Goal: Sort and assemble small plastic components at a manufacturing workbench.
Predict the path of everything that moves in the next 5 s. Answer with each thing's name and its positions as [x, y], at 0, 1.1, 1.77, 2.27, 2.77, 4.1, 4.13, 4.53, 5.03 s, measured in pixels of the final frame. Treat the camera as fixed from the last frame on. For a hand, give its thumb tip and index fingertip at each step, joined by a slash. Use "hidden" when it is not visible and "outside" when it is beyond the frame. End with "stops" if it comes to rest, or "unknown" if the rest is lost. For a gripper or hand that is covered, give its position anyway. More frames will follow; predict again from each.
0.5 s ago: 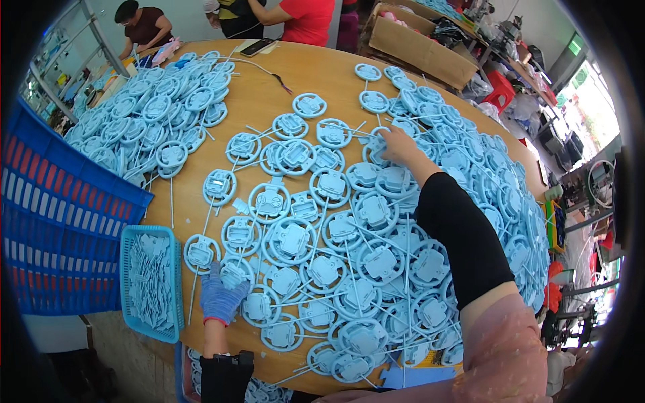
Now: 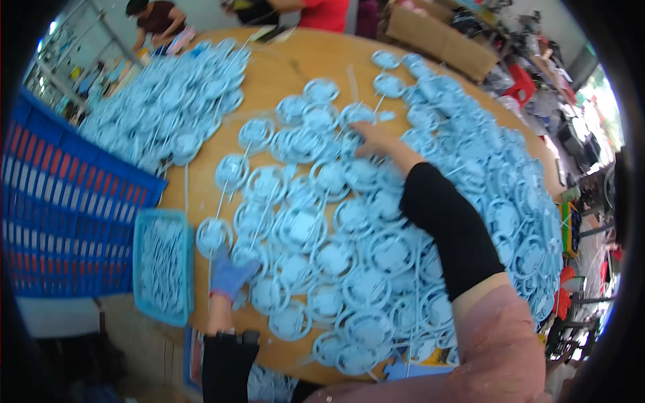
light blue plastic wheel with stick: [249, 259] hidden [246, 358] [258, 365] [241, 313] [276, 305] [279, 303] [396, 251] hidden
left hand: [256, 264]/[228, 244] [230, 261]/[221, 229] [232, 372]/[231, 340] [244, 374]/[251, 353] [244, 328]/[232, 314] [280, 326]/[257, 303] [284, 325]/[259, 301] [273, 290]/[246, 261] [239, 239]/[219, 217]
right hand: [356, 153]/[350, 125] [239, 291]/[243, 286] [278, 261]/[276, 250] [282, 221]/[283, 220] [266, 328]/[264, 321] [295, 315]/[291, 304] [298, 315]/[294, 303] [411, 273]/[409, 258] [302, 302]/[302, 292]

